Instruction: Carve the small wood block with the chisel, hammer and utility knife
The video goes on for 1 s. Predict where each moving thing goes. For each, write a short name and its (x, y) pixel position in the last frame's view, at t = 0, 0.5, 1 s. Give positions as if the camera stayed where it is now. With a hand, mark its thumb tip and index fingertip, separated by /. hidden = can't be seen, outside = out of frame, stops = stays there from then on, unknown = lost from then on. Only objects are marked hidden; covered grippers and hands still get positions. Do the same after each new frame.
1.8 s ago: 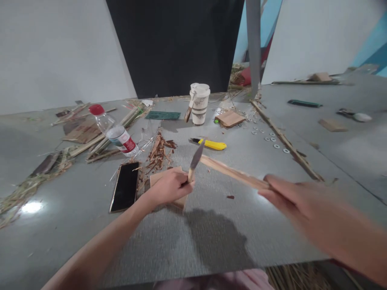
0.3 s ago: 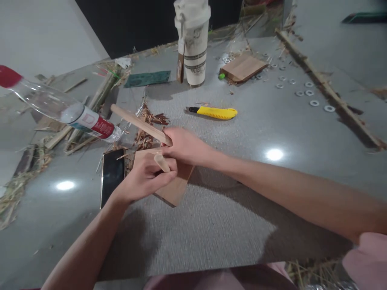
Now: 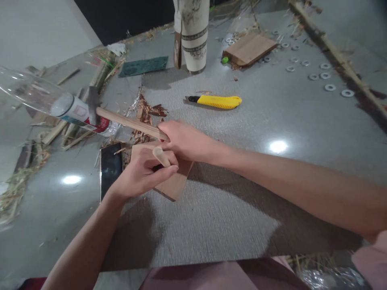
right hand: (155, 143)/(171, 141) (156, 146)/(167, 143) (161, 148)/(168, 144)

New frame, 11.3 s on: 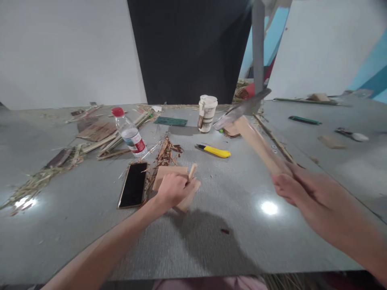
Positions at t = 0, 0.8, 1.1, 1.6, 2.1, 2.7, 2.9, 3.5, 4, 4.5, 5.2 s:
wooden-handled hammer: (260, 148) (250, 150) (245, 158) (239, 166) (230, 175) (236, 167) (236, 168) (229, 175) (215, 177) (222, 166) (211, 164)
right hand: (268, 176)/(282, 197) (261, 176)/(276, 199) (263, 179)/(279, 201) (259, 184)/(275, 206) (253, 190)/(268, 209) (257, 185)/(272, 206) (254, 188)/(268, 207) (247, 192)/(258, 208) (229, 192)/(238, 210) (236, 186)/(247, 203) (219, 189)/(230, 204)

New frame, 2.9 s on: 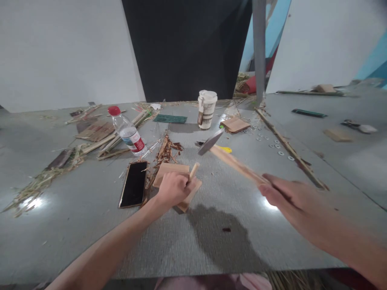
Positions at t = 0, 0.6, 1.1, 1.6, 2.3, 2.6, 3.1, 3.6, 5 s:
wooden-handled hammer: (237, 165) (230, 172) (215, 174) (222, 163) (211, 162) (217, 157) (208, 174) (221, 156) (252, 147)
right hand: (256, 185)/(270, 204) (248, 189)/(260, 205) (230, 190)/(239, 207) (236, 184)/(248, 201) (219, 187)/(231, 202) (224, 177)/(236, 194) (228, 183)/(243, 200) (236, 176)/(247, 194) (269, 175)/(280, 198)

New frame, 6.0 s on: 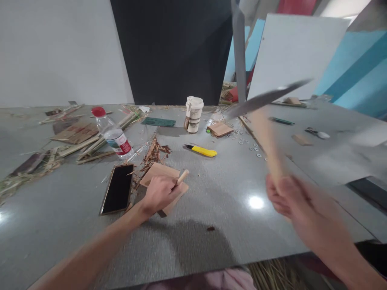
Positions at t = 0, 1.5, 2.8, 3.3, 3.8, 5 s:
wooden-handled hammer: (268, 145) (199, 164) (204, 159) (250, 137) (218, 179) (222, 157)
small wooden-handled chisel: (181, 179) (141, 157) (181, 178) (181, 177) (182, 181) (151, 161)
left hand: (180, 188)/(175, 185) (148, 151)/(151, 167) (179, 182)/(169, 194) (178, 183)/(172, 194) (178, 188)/(168, 196) (163, 167)/(157, 179)
right hand: (261, 184)/(267, 207) (212, 170)/(217, 173) (215, 167)/(219, 172) (258, 167)/(265, 183) (243, 186)/(256, 205) (230, 177)/(238, 193)

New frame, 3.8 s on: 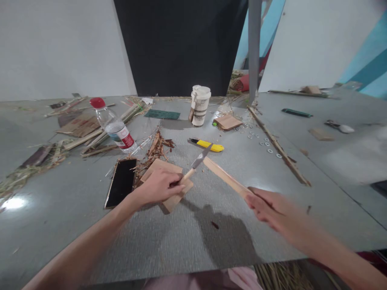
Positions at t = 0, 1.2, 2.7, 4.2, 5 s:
wooden-handled hammer: (227, 177) (232, 152) (198, 153) (203, 153) (204, 154)
small wooden-handled chisel: (186, 176) (154, 155) (171, 167) (197, 172) (200, 194)
small flat wood block with notched edge: (161, 171) (169, 171) (189, 190) (183, 197) (188, 214)
left hand: (183, 184)/(172, 191) (166, 163)/(160, 174) (175, 162)/(176, 175) (188, 180)/(187, 189) (196, 218)/(188, 213)
right hand: (256, 185)/(269, 206) (240, 174)/(248, 192) (194, 176)/(203, 178) (210, 166)/(210, 164) (199, 190)/(204, 200)

